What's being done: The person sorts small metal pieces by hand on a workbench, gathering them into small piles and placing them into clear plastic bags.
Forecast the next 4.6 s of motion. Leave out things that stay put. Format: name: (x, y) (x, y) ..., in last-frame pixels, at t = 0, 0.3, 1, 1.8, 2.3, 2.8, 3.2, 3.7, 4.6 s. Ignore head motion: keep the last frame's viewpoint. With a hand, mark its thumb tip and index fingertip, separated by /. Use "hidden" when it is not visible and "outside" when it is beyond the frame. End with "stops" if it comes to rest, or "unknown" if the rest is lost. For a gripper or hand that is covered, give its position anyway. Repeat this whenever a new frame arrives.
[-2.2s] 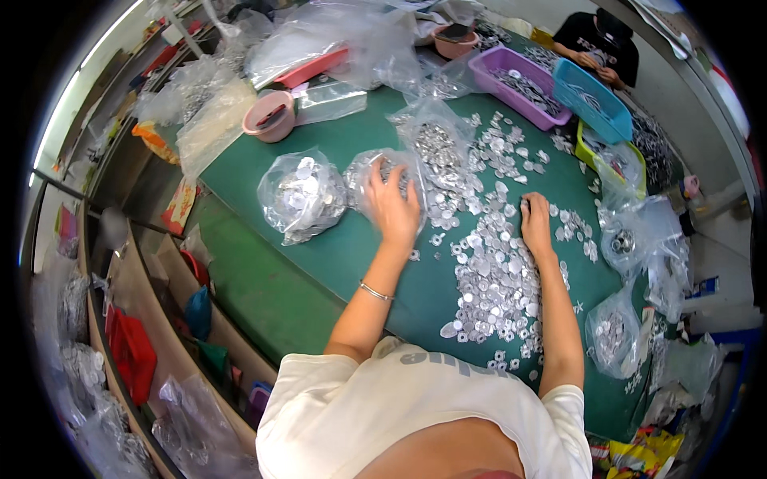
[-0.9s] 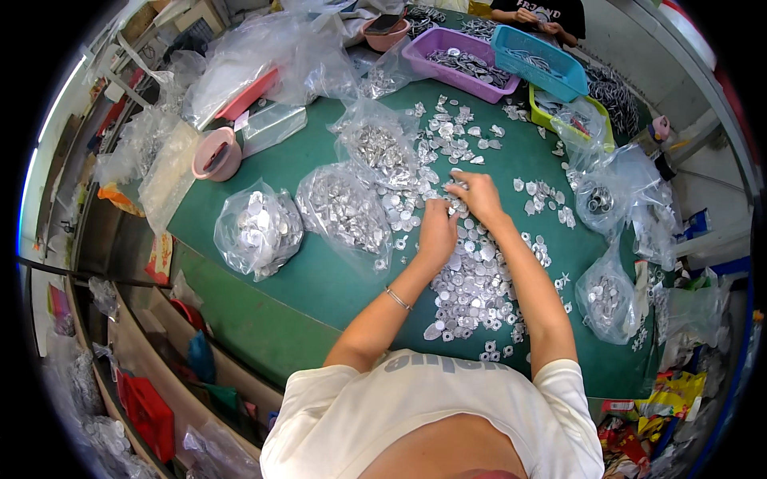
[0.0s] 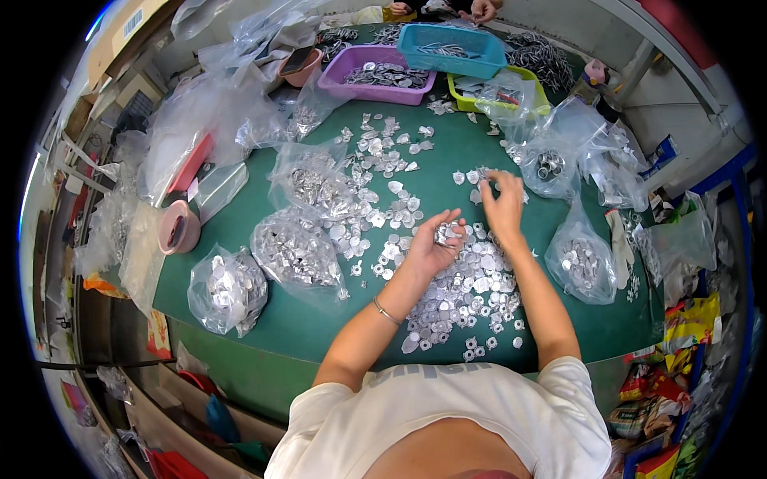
handful of small silver metal pieces: (447, 235) (471, 183) (435, 185) (451, 241) (464, 285) (472, 295) (474, 293) (483, 300) (485, 313)
left hand: (446, 212)/(454, 211) (475, 182)/(474, 176) (432, 164)/(435, 162) (446, 214)/(456, 218) (464, 261)/(469, 261) (476, 275)/(480, 266) (483, 280)/(484, 269) (486, 297)/(497, 288) (497, 318)/(500, 302)
right hand: (481, 184)/(489, 176) (487, 188)/(492, 179) (490, 91)/(468, 76) (463, 212)/(450, 194) (475, 277)/(475, 259) (497, 288)/(497, 282) (489, 293)/(489, 281) (497, 300)/(505, 284) (509, 317)/(518, 305)

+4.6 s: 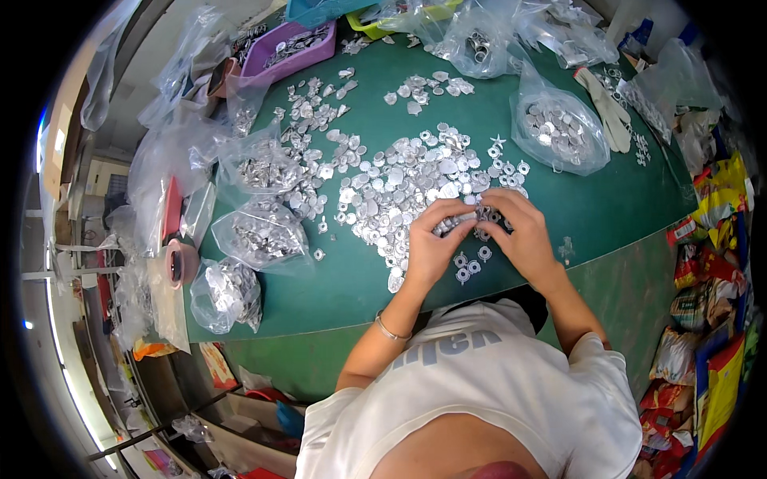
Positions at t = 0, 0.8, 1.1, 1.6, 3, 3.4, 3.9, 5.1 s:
handful of small silver metal pieces: (457, 223) (450, 236) (450, 233) (452, 250) (408, 267) (405, 263) (382, 265) (388, 248)
tiny silver metal charm: (484, 212) (544, 197) (647, 167) hidden hidden hidden hidden hidden
left hand: (474, 224)/(470, 204) (446, 216)/(456, 205) (460, 219)/(462, 207) (449, 221)/(463, 211) (390, 236)/(416, 237) (386, 234)/(415, 232) (364, 239)/(379, 233) (392, 251)/(376, 226)
right hand: (486, 218)/(489, 200) (537, 203)/(544, 192) (641, 165)/(651, 164) (536, 190)/(539, 168) (432, 231)/(432, 220) (422, 172)/(434, 164) (420, 208)/(416, 215) (397, 233)/(382, 215)

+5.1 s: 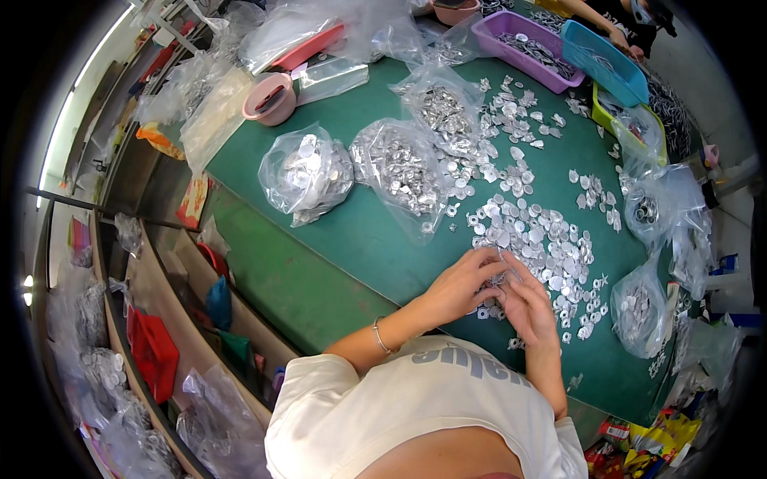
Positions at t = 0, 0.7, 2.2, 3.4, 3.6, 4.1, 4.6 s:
left hand: (495, 286)/(510, 262) (489, 180)/(495, 167) (502, 293)/(518, 281) (486, 296)/(494, 286) (484, 287)/(492, 275) (526, 270)/(533, 255) (506, 251)/(511, 247)
right hand: (513, 279)/(506, 252) (518, 288)/(512, 274) (522, 279)/(535, 257) (559, 312)/(561, 304) (569, 303)/(573, 294) (582, 278)/(579, 281) (559, 293)/(566, 287)

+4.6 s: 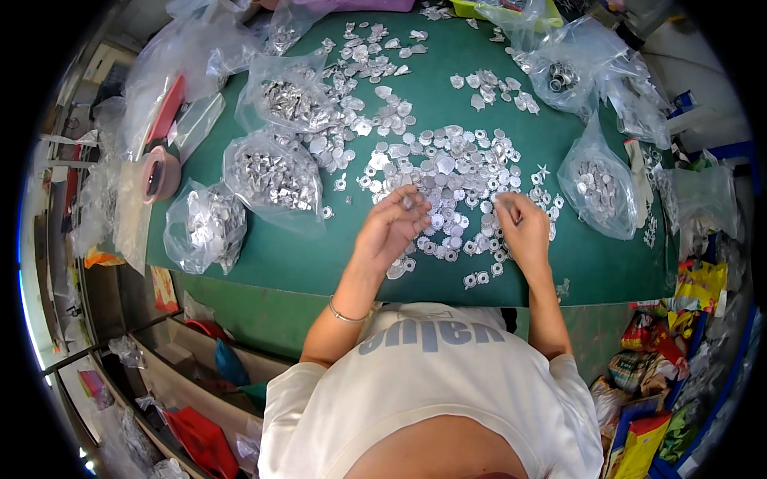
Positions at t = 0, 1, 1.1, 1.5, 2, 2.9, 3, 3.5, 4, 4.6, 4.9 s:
few flat silver metal pieces: (514, 214) (521, 187) (517, 188) (469, 171) (422, 28) hidden hidden hidden hidden hidden hidden
stack of silver metal discs: hidden hidden hidden hidden hidden hidden hidden (476, 132) (491, 147) (472, 162) (477, 161)
left hand: (409, 196)/(416, 189) (456, 173)/(451, 170) (450, 164)/(452, 165) (452, 159)/(461, 164) (420, 150)/(428, 146) (421, 172)/(415, 154) (423, 169)/(418, 150) (407, 164)/(400, 147) (402, 165)/(393, 146) (392, 150)/(393, 143) (365, 136)/(376, 134)
right hand: (497, 208)/(502, 198) (520, 157)/(512, 160) (508, 163)/(502, 162) (470, 177)/(472, 179) (404, 11)/(415, 18) (459, 151)/(471, 139) (468, 142)/(478, 136) (457, 138)/(460, 134) (486, 128)/(471, 128) (453, 173)/(458, 161) (463, 155)/(460, 160)

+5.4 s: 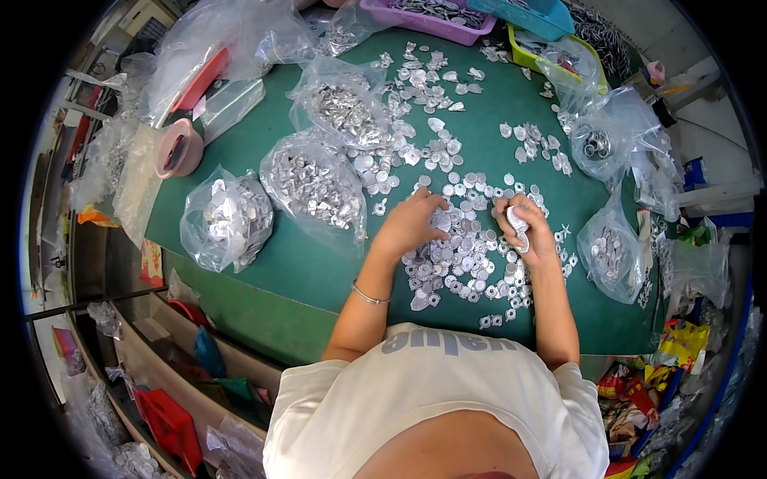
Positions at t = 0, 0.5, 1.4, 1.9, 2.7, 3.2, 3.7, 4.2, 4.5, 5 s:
stack of silver metal discs: (516, 224) (515, 222) (512, 219) (452, 213) (424, 193) (447, 233) (202, 218) hidden hidden hidden
left hand: (442, 233)/(443, 207) (434, 183)/(435, 195) (449, 185)/(444, 189) (442, 176)/(467, 181) (414, 164)/(428, 169) (441, 201)/(458, 198) (204, 205)/(199, 196) (275, 254)/(285, 249) (438, 266)/(440, 236) (447, 265)/(445, 233)
right hand: (515, 208)/(514, 210) (483, 213)/(485, 194) (503, 190)/(495, 191) (444, 206)/(443, 189) (466, 222)/(468, 213) (463, 231)/(461, 220) (466, 244)/(462, 239) (436, 301)/(426, 278) (485, 280)/(485, 266) (489, 289)/(510, 259)

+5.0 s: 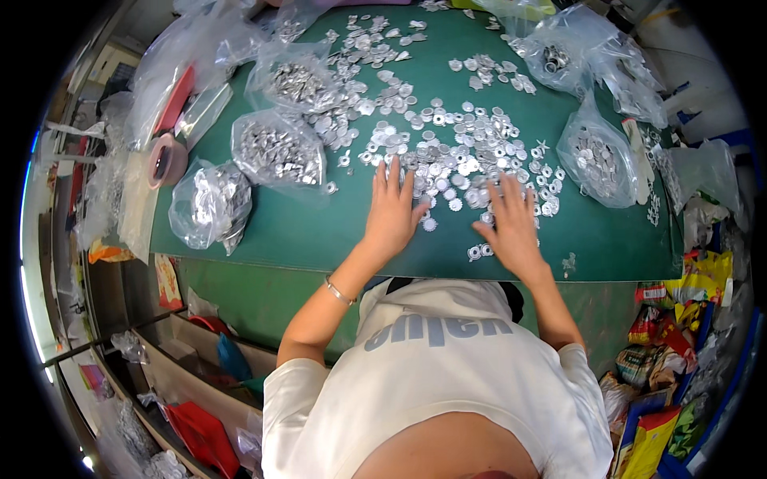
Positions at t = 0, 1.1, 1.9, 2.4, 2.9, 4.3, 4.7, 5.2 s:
clear plastic bag of metal pieces: (296, 81) (296, 81) (296, 81) (296, 81) (296, 81) (296, 81) (296, 81) (281, 61)
flat silver metal disc: hidden hidden hidden (390, 77) (418, 110) hidden hidden hidden
left hand: (426, 205)/(417, 173) (439, 228)/(440, 191) (313, 95)/(317, 85) (376, 125)/(370, 108) (375, 117)/(368, 110) (382, 125)/(390, 117) (341, 114)/(349, 112) (289, 72)/(292, 80)
right hand: (476, 223)/(490, 186) (512, 133)/(510, 133) (455, 152)/(450, 144) (391, 102)/(394, 95) (419, 106)/(419, 109) (401, 79)/(372, 81) (365, 63)/(341, 62) (391, 94)/(364, 93)

